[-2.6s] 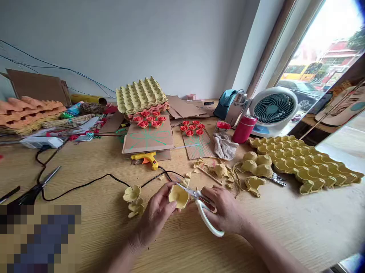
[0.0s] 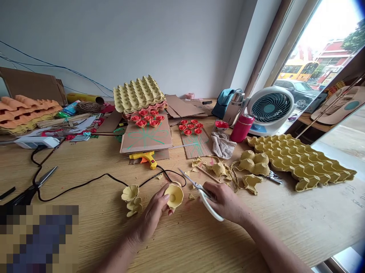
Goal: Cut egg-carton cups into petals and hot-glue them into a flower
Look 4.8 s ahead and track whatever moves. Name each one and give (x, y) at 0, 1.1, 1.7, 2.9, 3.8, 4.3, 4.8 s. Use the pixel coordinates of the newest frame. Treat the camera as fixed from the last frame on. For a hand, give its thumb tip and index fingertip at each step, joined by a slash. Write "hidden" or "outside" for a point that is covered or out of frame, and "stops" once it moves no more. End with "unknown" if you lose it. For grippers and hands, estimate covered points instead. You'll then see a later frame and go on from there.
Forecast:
white-handled scissors: (202, 193) (207, 192) (200, 198) (200, 201) (200, 200) (198, 185) (191, 176)
yellow egg-carton cup: (174, 196) (170, 186) (180, 200) (178, 202) (180, 203) (169, 188) (164, 189)
left hand: (169, 193)/(179, 188) (175, 193)/(174, 179) (183, 211)/(188, 194) (179, 212)/(186, 198) (179, 213)/(185, 192) (175, 194)/(170, 180) unknown
right hand: (201, 197)/(210, 202) (205, 196)/(214, 199) (201, 204)/(207, 203) (203, 208)/(212, 208) (198, 206)/(208, 208) (199, 193)/(208, 194) (193, 190)/(199, 187)

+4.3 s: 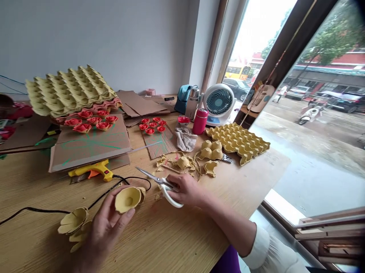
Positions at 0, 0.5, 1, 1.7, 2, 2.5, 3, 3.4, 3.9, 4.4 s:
white-handled scissors: (163, 185) (155, 178) (171, 163) (162, 172) (182, 154) (191, 147) (189, 156) (186, 158) (172, 169) (164, 181)
yellow egg-carton cup: (128, 199) (123, 202) (119, 205) (118, 207) (118, 209) (118, 209) (118, 209) (123, 198) (115, 202) (115, 202)
yellow egg-carton cup: (141, 194) (141, 194) (141, 194) (139, 194) (146, 197) (107, 185) (107, 209) (122, 196) (119, 200) (119, 200)
yellow egg-carton cup: (183, 162) (183, 162) (183, 162) (183, 162) hidden hidden hidden hidden (163, 189) (154, 201)
right hand: (164, 193)/(173, 192) (159, 192)/(164, 187) (175, 175)/(175, 172) (168, 182)/(168, 179) (182, 164)/(184, 161) (187, 158)/(191, 153) (178, 164)/(186, 158) (176, 167)/(183, 159) (164, 180)/(166, 182) (153, 208)/(161, 194)

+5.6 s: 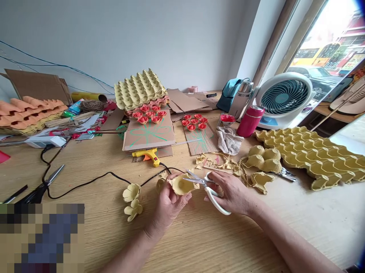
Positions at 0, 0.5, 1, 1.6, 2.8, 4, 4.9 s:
yellow egg-carton cup: (184, 184) (177, 181) (181, 181) (185, 187) (187, 193) (187, 192) (187, 190)
left hand: (191, 193)/(181, 177) (181, 186)/(177, 173) (185, 189)/(175, 175) (192, 194)/(183, 179) (193, 200)/(188, 184) (190, 198)/(187, 184) (185, 194)/(185, 182)
right hand: (206, 195)/(213, 190) (205, 192)/(214, 190) (203, 198)/(211, 195) (203, 198)/(207, 192) (205, 198)/(210, 195) (204, 200)/(211, 196) (206, 198)/(216, 197)

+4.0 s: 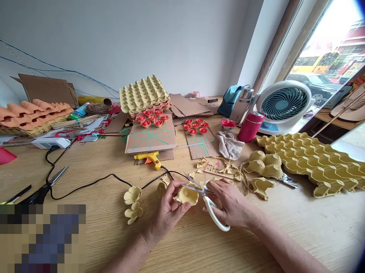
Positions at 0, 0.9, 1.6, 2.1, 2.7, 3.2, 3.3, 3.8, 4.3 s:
left hand: (191, 202)/(188, 188) (186, 197)/(186, 186) (180, 192)/(184, 187) (185, 197)/(185, 191) (178, 190)/(184, 186) (177, 189)/(182, 185) (179, 190)/(183, 186) (180, 192)/(184, 186) (177, 188)/(182, 185)
right hand: (205, 205)/(212, 201) (207, 203)/(217, 202) (207, 205)/(220, 206) (204, 205)/(214, 204) (204, 205)/(215, 207) (204, 206)/(217, 207) (204, 205)/(216, 206) (205, 205)/(215, 206) (207, 196)/(217, 200)

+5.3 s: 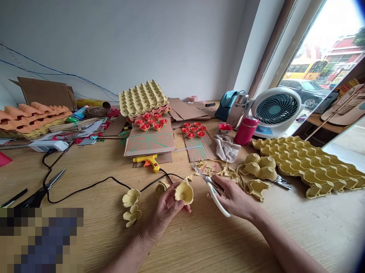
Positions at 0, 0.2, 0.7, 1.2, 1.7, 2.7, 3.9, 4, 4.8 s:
white-handled scissors: (211, 187) (210, 195) (209, 199) (207, 201) (207, 201) (206, 201) (204, 193) (202, 195) (204, 190)
yellow egg-carton cup: (184, 193) (180, 189) (186, 196) (188, 200) (187, 199) (189, 202) (189, 207) (192, 212) (193, 212)
left hand: (185, 200)/(187, 186) (179, 194)/(180, 184) (188, 202)/(190, 189) (189, 206)/(191, 191) (188, 203)/(192, 194) (189, 207)/(192, 194) (201, 225)/(194, 202) (204, 234)/(196, 209) (203, 231)/(199, 205)
right hand: (210, 192)/(217, 193) (208, 204)/(216, 202) (207, 210)/(216, 207) (205, 216)/(212, 206) (207, 211)/(216, 209) (207, 210)/(216, 209) (209, 198)/(215, 200) (207, 200)/(213, 200) (209, 194)/(216, 197)

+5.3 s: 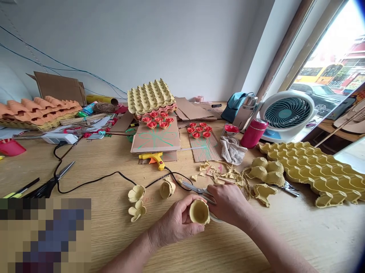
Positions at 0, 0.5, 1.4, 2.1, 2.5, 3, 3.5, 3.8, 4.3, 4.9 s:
white-handled scissors: (203, 194) (203, 192) (216, 198) (211, 199) (210, 199) (212, 202) (220, 188) (228, 179) (227, 182) (219, 194)
yellow egg-carton cup: (199, 212) (199, 212) (189, 194) (190, 198) (193, 202) (194, 206) (191, 199) (201, 213) (169, 220) (160, 213)
left hand: (207, 233)/(207, 207) (207, 233)/(206, 205) (194, 204)/(191, 187) (193, 209)/(192, 191) (196, 211)/(197, 197) (194, 215)/(200, 200) (196, 210)/(191, 192) (205, 229)/(203, 204) (170, 228)/(170, 209) (162, 218)/(161, 204)
right hand: (204, 200)/(212, 199) (206, 198)/(214, 198) (212, 207)/(220, 205) (212, 208)/(214, 199) (212, 207)/(215, 202) (215, 208)/(222, 209) (218, 192)/(227, 198) (227, 178)/(223, 191) (221, 184)/(224, 194) (213, 195)/(220, 204)

